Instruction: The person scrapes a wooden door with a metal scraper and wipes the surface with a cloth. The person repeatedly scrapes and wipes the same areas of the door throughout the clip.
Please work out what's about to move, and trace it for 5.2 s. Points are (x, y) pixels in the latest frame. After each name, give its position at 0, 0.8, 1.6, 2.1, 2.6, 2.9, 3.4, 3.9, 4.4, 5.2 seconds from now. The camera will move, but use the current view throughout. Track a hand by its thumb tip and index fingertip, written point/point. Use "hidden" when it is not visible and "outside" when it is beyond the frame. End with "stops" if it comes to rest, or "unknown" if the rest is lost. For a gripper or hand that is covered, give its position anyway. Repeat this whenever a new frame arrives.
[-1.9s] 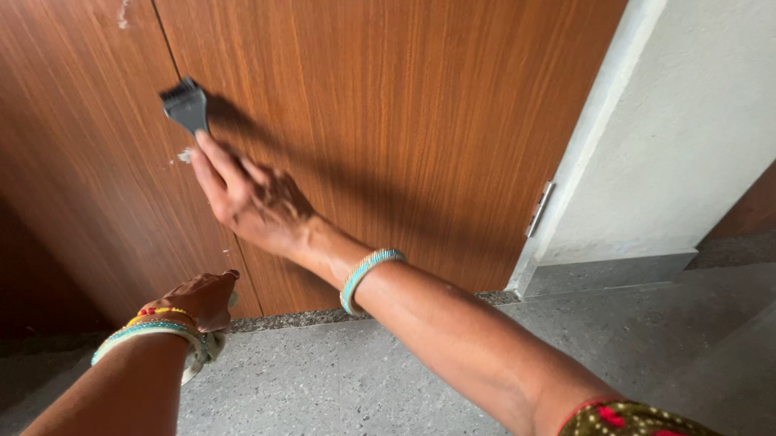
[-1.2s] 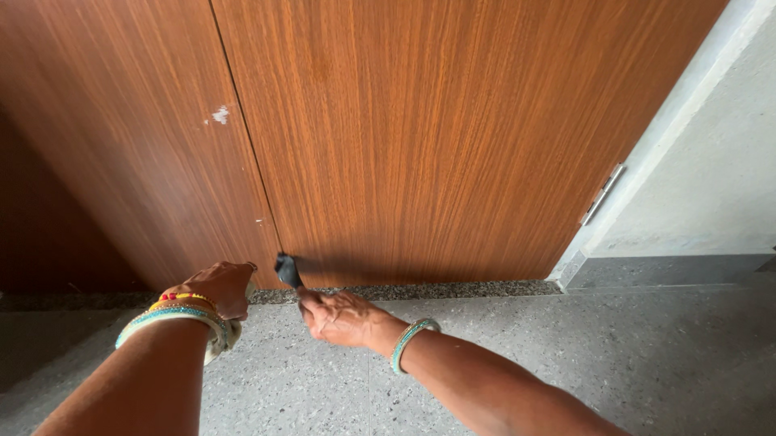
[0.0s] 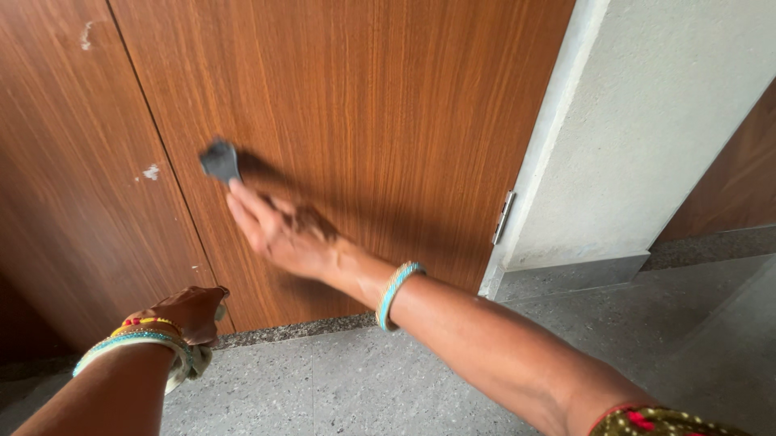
small black scraper brush: (221, 162) hidden (296, 163) (318, 198) (336, 226) (366, 85) (354, 259) (362, 275) (386, 126) (373, 283)
pale green cloth: (198, 356) (217, 361) (231, 336) (264, 347) (280, 328) (286, 304) (286, 316) (291, 324) (300, 303) (312, 325)
left hand: (211, 343)/(227, 294) (226, 345)/(242, 304) (249, 325)/(265, 283) (279, 334)/(296, 288) (291, 314)/(309, 270) (300, 287)/(318, 246) (301, 297)/(317, 258) (304, 307)/(322, 268) (314, 286)/(333, 251) (320, 310)/(342, 270)
right hand: (256, 216)/(237, 193) (304, 304)/(299, 309) (331, 205)/(312, 186) (347, 292)/(361, 307) (353, 209)/(350, 222) (386, 122)/(372, 103) (366, 291)/(362, 274) (369, 285)/(375, 298) (410, 170)/(396, 145) (384, 324)/(377, 302)

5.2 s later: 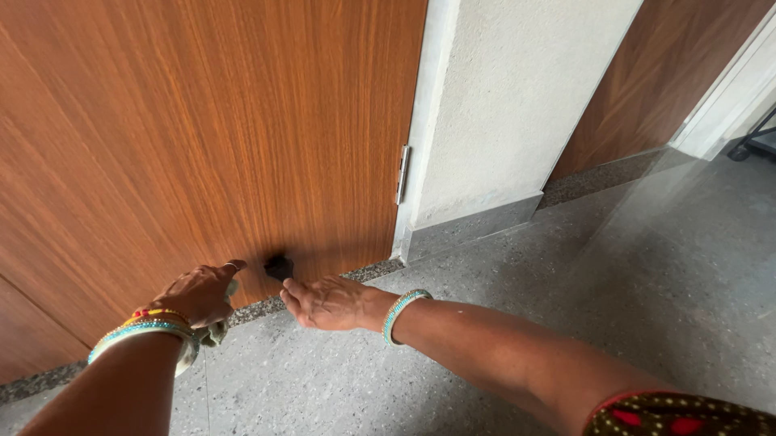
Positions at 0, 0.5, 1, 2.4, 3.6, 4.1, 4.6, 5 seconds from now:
small black scraper brush: (280, 268) (274, 224) (280, 121) (316, 118) (329, 237) (352, 111) (346, 185) (340, 260)
pale green cloth: (212, 332) (214, 320) (234, 296) (247, 280) (268, 294) (264, 272) (282, 289) (280, 300)
left hand: (218, 312)/(241, 259) (229, 299)/(245, 251) (245, 279)/(260, 228) (260, 261)/(266, 237) (285, 279)/(298, 231) (281, 255)/(283, 231) (301, 270)/(304, 246) (291, 280)/(296, 264)
right hand: (300, 310)/(290, 286) (301, 227)/(280, 214) (327, 178)/(299, 152) (358, 162)/(332, 130) (362, 248)/(339, 242) (389, 136)/(374, 114) (374, 232)/(358, 214) (365, 277)/(348, 267)

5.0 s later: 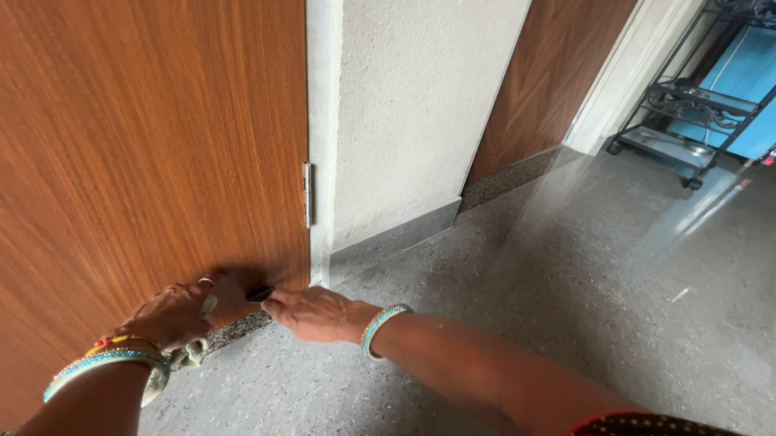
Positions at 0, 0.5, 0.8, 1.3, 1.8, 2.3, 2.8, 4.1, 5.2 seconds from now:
small black scraper brush: (259, 294) (245, 226) (238, 131) (269, 179) (300, 277) (293, 290) (259, 191) (196, 298) outside
pale green cloth: (190, 352) (182, 339) (182, 327) (187, 328) (207, 341) (207, 352) (187, 327) (99, 386) (18, 424)
left hand: (202, 327)/(208, 306) (196, 310)/(211, 279) (193, 298)/(203, 276) (204, 296)/(211, 250) (229, 309)/(230, 268) (226, 323)/(234, 279) (208, 288)/(219, 245) (124, 358)/(142, 292) (39, 390)/(54, 335)
right hand: (291, 310)/(270, 302) (276, 231)/(259, 218) (288, 168)/(264, 140) (303, 239)/(285, 212) (322, 308)/(303, 287) (318, 307)/(294, 294) (294, 216)/(272, 196) (232, 318)/(208, 312) (57, 345)/(15, 326)

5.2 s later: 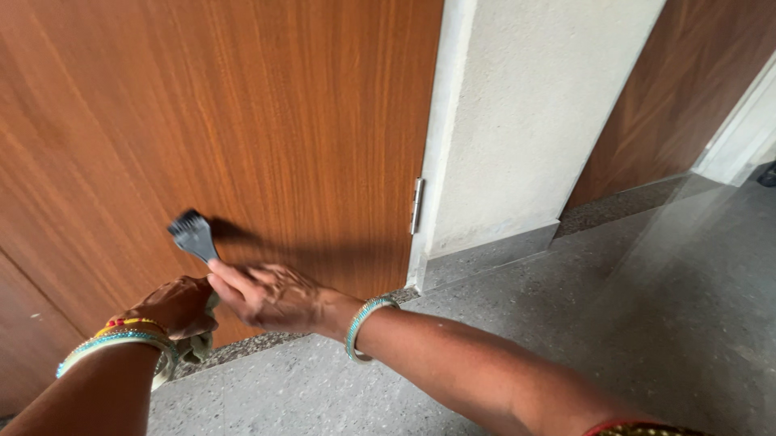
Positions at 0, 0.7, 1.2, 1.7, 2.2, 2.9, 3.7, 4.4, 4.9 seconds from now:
small black scraper brush: (194, 236) (76, 161) outside outside outside outside outside outside outside
pale green cloth: (194, 346) (130, 397) (74, 397) (57, 414) (43, 403) (55, 399) outside outside outside
left hand: (208, 324)/(218, 287) (145, 372)/(166, 329) (95, 365)/(116, 318) (81, 379)/(103, 338) (64, 371)/(91, 321) (74, 367)/(67, 360) outside/(5, 315) outside outside
right hand: (236, 290)/(216, 271) (198, 290)/(195, 296) outside (128, 304)/(132, 312) outside (49, 304)/(35, 305) outside outside outside

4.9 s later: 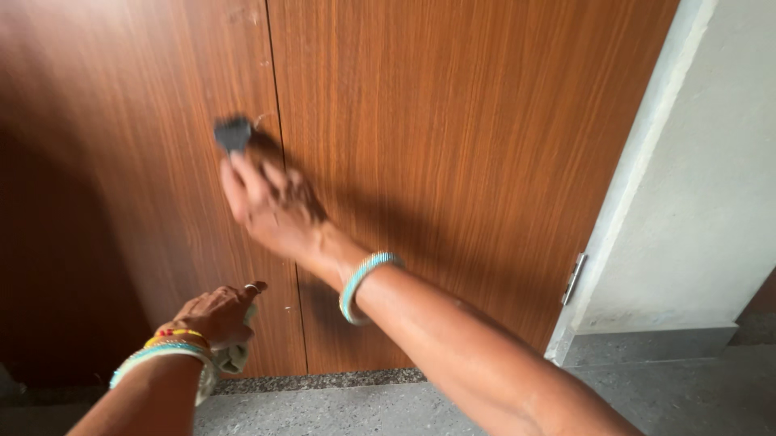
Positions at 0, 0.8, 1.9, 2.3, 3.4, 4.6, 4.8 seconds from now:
small black scraper brush: (234, 134) (228, 112) (185, 194) (212, 307) hidden (230, 284) (260, 304)
pale green cloth: (232, 356) (110, 413) (131, 380) (136, 385) (185, 380) (202, 384) (201, 387)
left hand: (237, 334)/(260, 283) (128, 381)/(160, 309) (143, 351)/(151, 269) (148, 358)/(163, 281) (193, 353)/(202, 307) (204, 359)/(225, 314) (205, 362)/(228, 313)
right hand: (248, 181)/(234, 164) (246, 153)/(234, 154) (204, 242)/(185, 221) (249, 317)/(238, 327) (243, 308)/(231, 310) (260, 294)/(252, 300) (283, 292)/(279, 303)

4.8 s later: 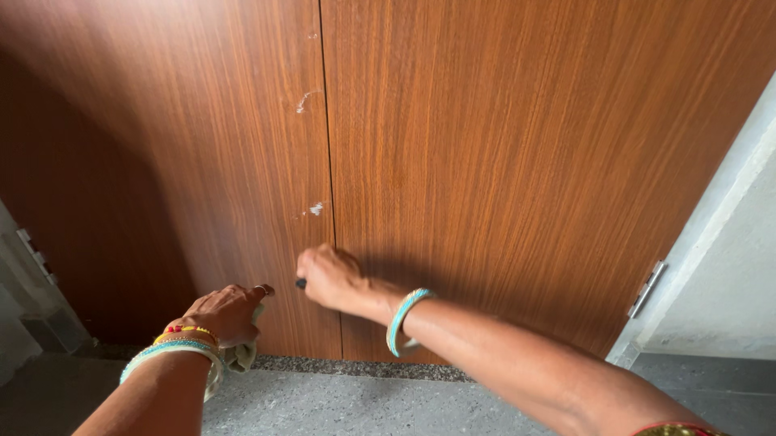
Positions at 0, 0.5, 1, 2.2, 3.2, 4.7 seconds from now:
small black scraper brush: (301, 283) (274, 98) hidden hidden (231, 129) hidden
pale green cloth: (240, 355) (248, 348) (253, 358) (218, 361) (195, 331) (204, 331)
left hand: (246, 332)/(270, 289) (253, 329)/(278, 289) (261, 339)/(275, 313) (226, 338)/(234, 333) (211, 288)/(202, 222) (208, 305)/(213, 243)
right hand: (323, 274)/(319, 284) (291, 122)/(288, 120) (322, 300)/(319, 308) (284, 279)/(279, 282) (240, 192)/(224, 168) (252, 270)/(248, 276)

